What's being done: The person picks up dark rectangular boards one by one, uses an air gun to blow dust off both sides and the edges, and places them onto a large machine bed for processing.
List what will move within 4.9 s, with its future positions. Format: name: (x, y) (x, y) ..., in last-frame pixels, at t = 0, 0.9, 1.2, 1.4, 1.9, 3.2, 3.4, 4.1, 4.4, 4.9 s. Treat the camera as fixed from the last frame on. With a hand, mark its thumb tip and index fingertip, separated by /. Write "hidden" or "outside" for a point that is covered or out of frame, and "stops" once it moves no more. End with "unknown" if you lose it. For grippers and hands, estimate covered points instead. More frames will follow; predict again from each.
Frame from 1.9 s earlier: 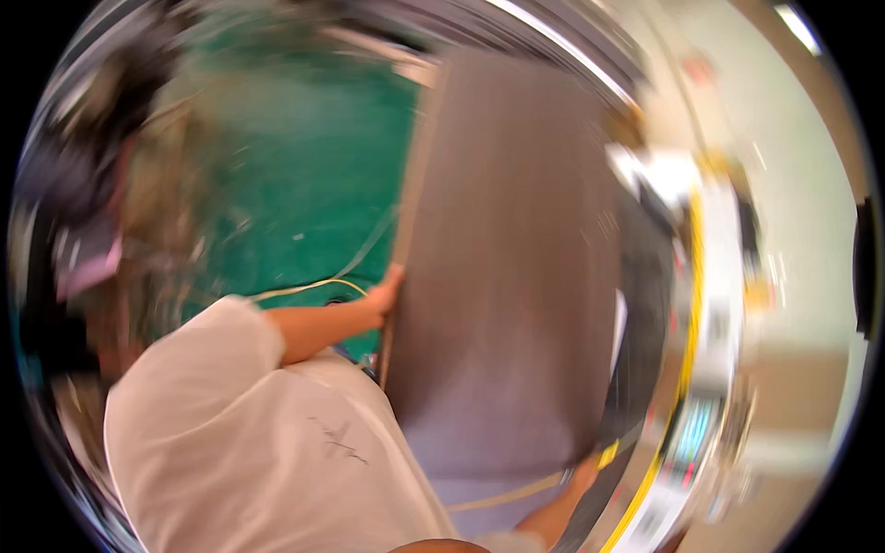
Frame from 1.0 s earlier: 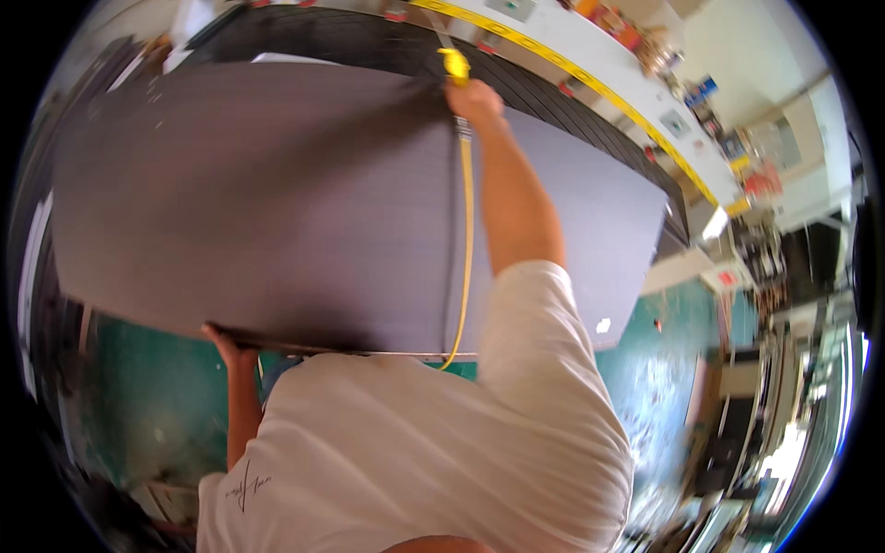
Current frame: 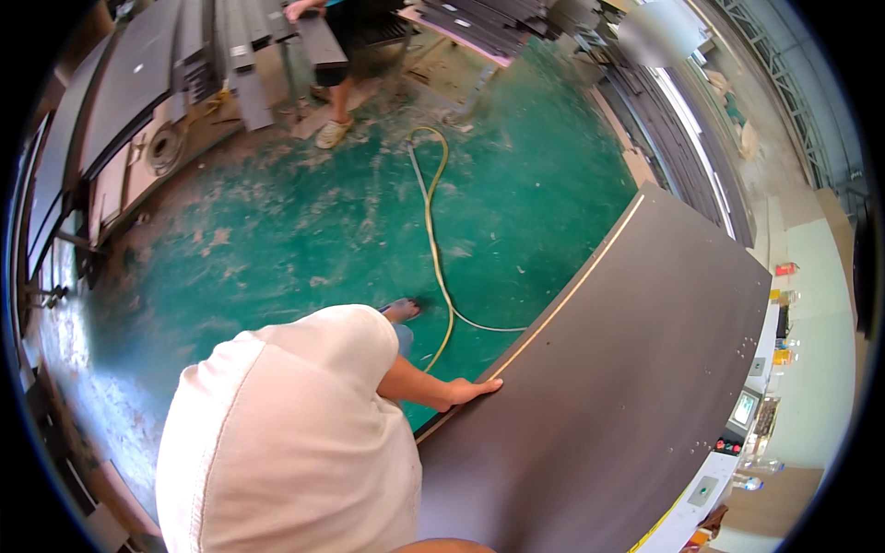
long dark board: (595, 442) (240, 516) (145, 472) (98, 423) (67, 371) (60, 234) (60, 232) (42, 232) (39, 231) (39, 198)
yellow air gun with hose: hidden hidden hidden hidden outside (98, 262) (81, 227) (86, 397) (74, 383) (58, 262)
left hand: (503, 382)/(484, 402) (168, 455)/(201, 465) (109, 426)/(136, 442) (84, 403)/(106, 418) (54, 373)/(70, 381) (37, 235)/(36, 219) (38, 214)/(37, 201) (41, 270)/(41, 258) (42, 327)/(42, 315) (34, 275)/(34, 259)
right hand: (571, 438)/(570, 444) (290, 470)/(313, 473) (214, 470)/(237, 476) (182, 471)/(202, 480) (158, 499)/(175, 507) (94, 266)/(106, 280) (77, 234)/(86, 242) (84, 370)/(95, 376) (72, 358)/(83, 362) (56, 265)/(62, 264)

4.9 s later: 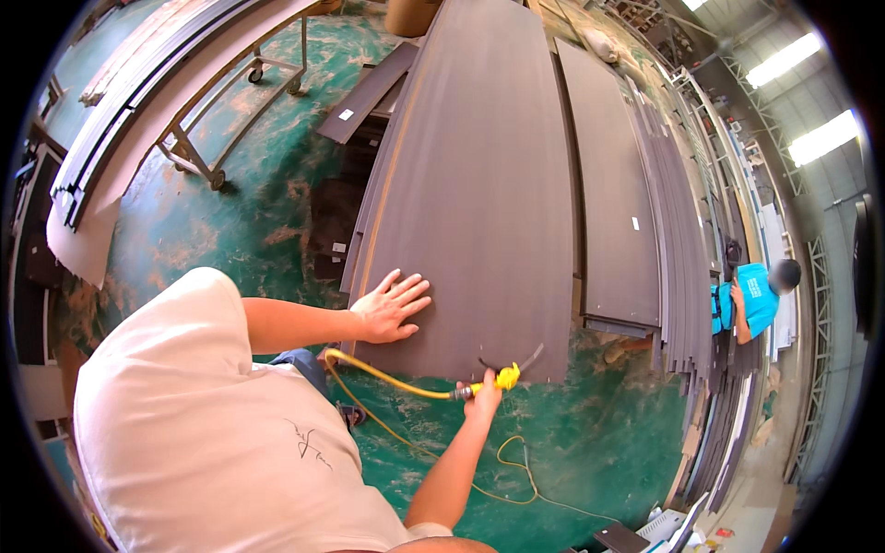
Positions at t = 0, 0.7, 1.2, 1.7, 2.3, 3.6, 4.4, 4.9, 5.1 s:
long dark board: (477, 187) (521, 186) (521, 186) (521, 186) hidden hidden hidden hidden hidden
yellow air gun with hose: (506, 377) (451, 511) (477, 544) outside outside (700, 508) (707, 475) (701, 456) (703, 450)
left hand: (415, 328)/(428, 297) (404, 243)/(417, 218) (513, 393)/(507, 378) (568, 494)/(563, 487) (607, 513)/(602, 509) (671, 473)/(669, 472) (703, 424)/(703, 422) (725, 403)/(724, 402) (724, 409)/(724, 409)
right hand: (489, 369)/(487, 366) (442, 511)/(443, 510) (467, 537)/(463, 529) (479, 546)/(474, 545) outside (697, 507)/(697, 505) (707, 472)/(706, 473) (703, 456)/(700, 458) (703, 450)/(702, 453)

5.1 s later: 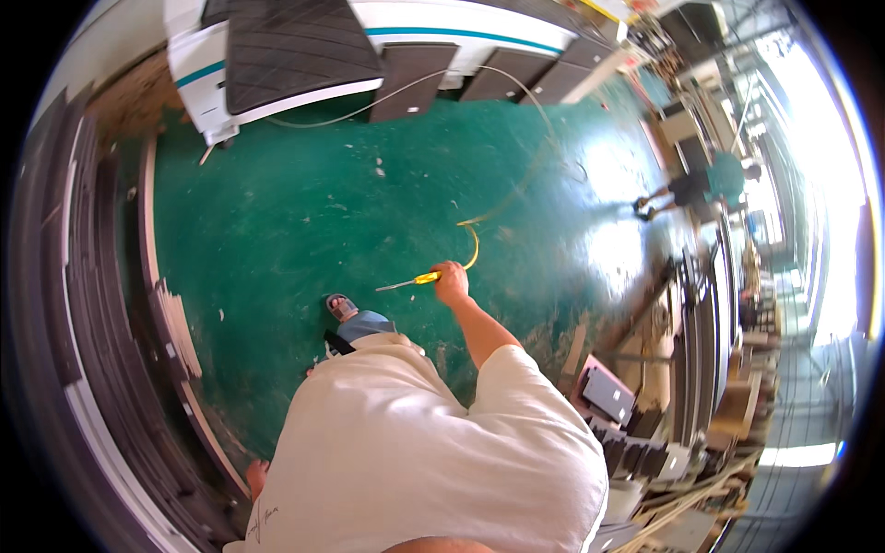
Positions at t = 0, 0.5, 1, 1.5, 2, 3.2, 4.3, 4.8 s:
yellow air gun with hose: (427, 278) (406, 269) (176, 339) (181, 552) (125, 513) outside (271, 402) (339, 279)
small dark board with white label: hidden hidden hidden outside outside outside (161, 422) (234, 214)
left hand: (269, 454)/(262, 456) (278, 366)/(278, 361) (327, 471)/(330, 469) (326, 494)/(327, 487) outside outside (168, 487)/(182, 483) (167, 251)/(174, 265)
right hand: (440, 277)/(433, 269) (389, 288)/(392, 287) (194, 345)/(188, 348) (188, 551)/(189, 547) (137, 521)/(133, 512) outside (266, 415)/(279, 416) (322, 290)/(325, 297)

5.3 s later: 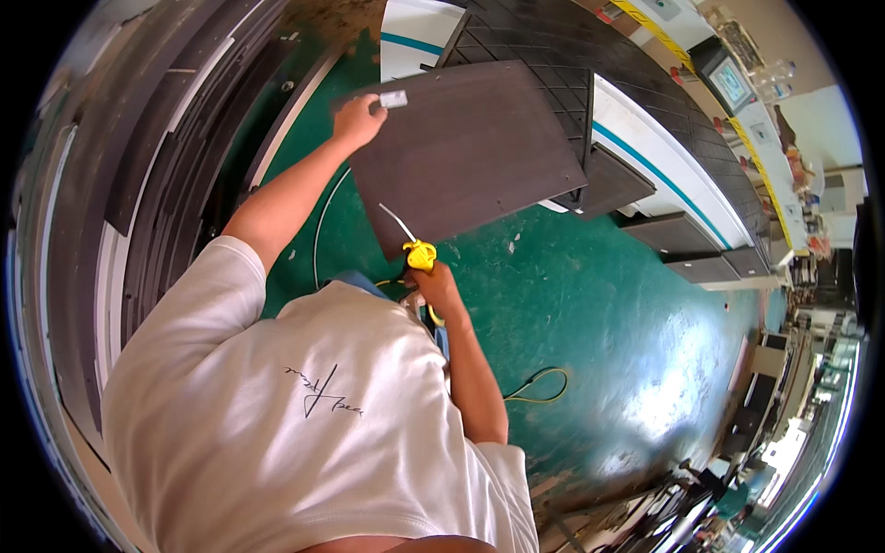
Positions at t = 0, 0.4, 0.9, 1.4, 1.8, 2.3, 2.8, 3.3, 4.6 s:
yellow air gun with hose: (420, 256) (609, 238) (582, 200) (512, 152) (491, 62) (547, 66) (484, 58) (568, 112) (497, 39)
small dark board with white label: (463, 152) (488, 112) (508, 104) (503, 107) (503, 97) (494, 89) (501, 89) (508, 88) outside
left hand: (385, 114)/(375, 102) (409, 125)/(389, 105) (425, 100)/(416, 81) (399, 97)/(396, 90) (398, 126)/(385, 128) (407, 155)/(395, 134) (398, 147)/(396, 119) (395, 132)/(415, 89) outside
right hand: (421, 269)/(421, 272) (608, 256)/(594, 242) (587, 216)/(584, 220) (536, 163)/(529, 163) (493, 76)/(492, 85) (541, 69)/(540, 81) (503, 66)/(504, 81) (554, 122)/(547, 128) (499, 60)/(505, 45)

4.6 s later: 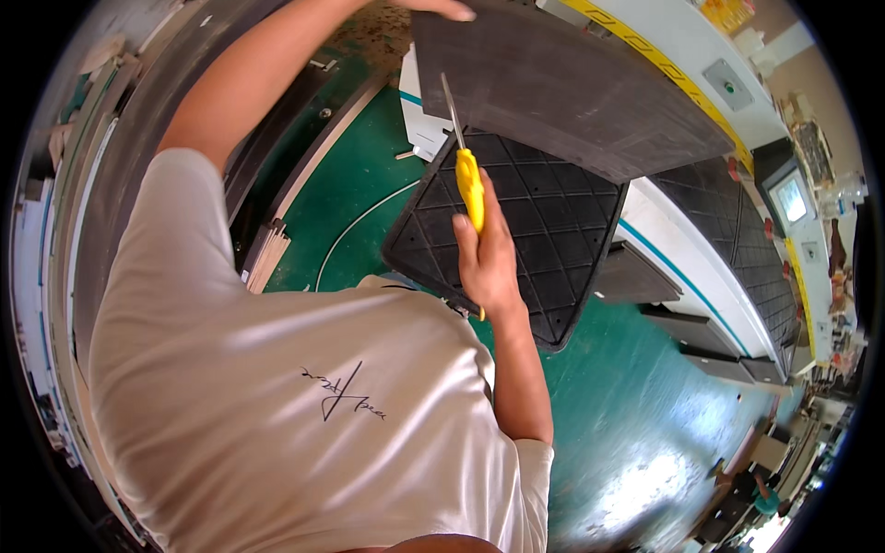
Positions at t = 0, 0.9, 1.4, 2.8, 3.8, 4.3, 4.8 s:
yellow air gun with hose: (469, 182) (499, 157) (541, 109) (610, 243) (495, 212) (558, 393) (475, 413)
small dark board with white label: (567, 83) (561, 90) (569, 91) (573, 101) (568, 112) (580, 124) (522, 196)
left hand: (471, 26)/(460, 13) outside outside outside (534, 2)/outside (459, 25)/(477, 12) (360, 174)/(404, 158)
right hand: (458, 222)/(484, 185) (470, 172)/(473, 169) (531, 130)/(528, 125) (588, 233)/(579, 237) (502, 230)/(497, 238) (550, 405)/(540, 410) (487, 428)/(473, 415)

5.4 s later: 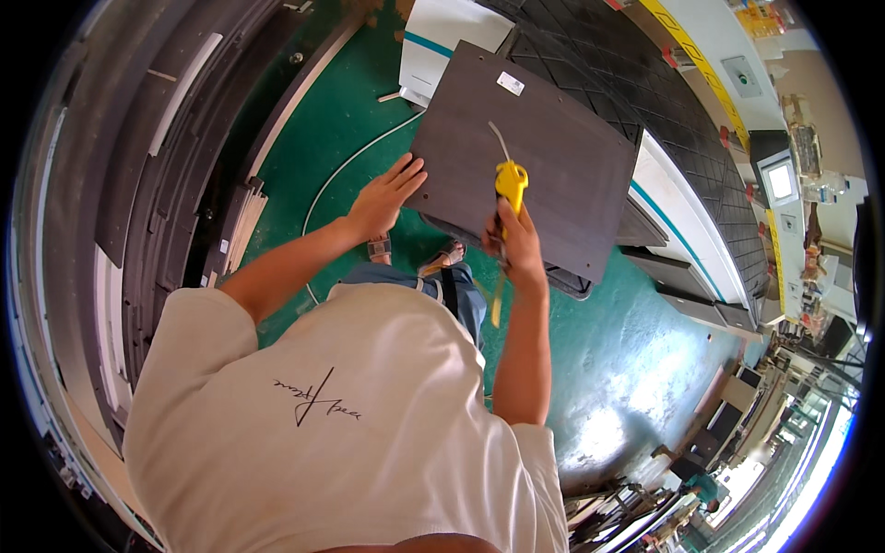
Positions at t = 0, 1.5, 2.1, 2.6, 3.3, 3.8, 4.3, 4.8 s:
yellow air gun with hose: (512, 182) (361, 182) (379, 179) (376, 193) (365, 185) (373, 189) (260, 279) (301, 227)
small dark scraper blade: hidden (776, 103) (538, 80) (507, 67) (634, 159) (461, 50) (466, 50) hidden
left hand: (394, 198)/(423, 178) (387, 194)/(371, 203) (409, 187)/(393, 198) (397, 205)/(383, 211) (394, 198)/(378, 205) (391, 198)/(381, 207) (284, 285)/(283, 288) (317, 236)/(317, 239)
right hand: (507, 202)/(503, 209) (780, 112)/(780, 112) (536, 83)/(540, 76) (508, 73)/(512, 75) (630, 155)/(631, 158) (457, 58)/(460, 59) (463, 58)/(465, 59) (426, 155)/(428, 154)

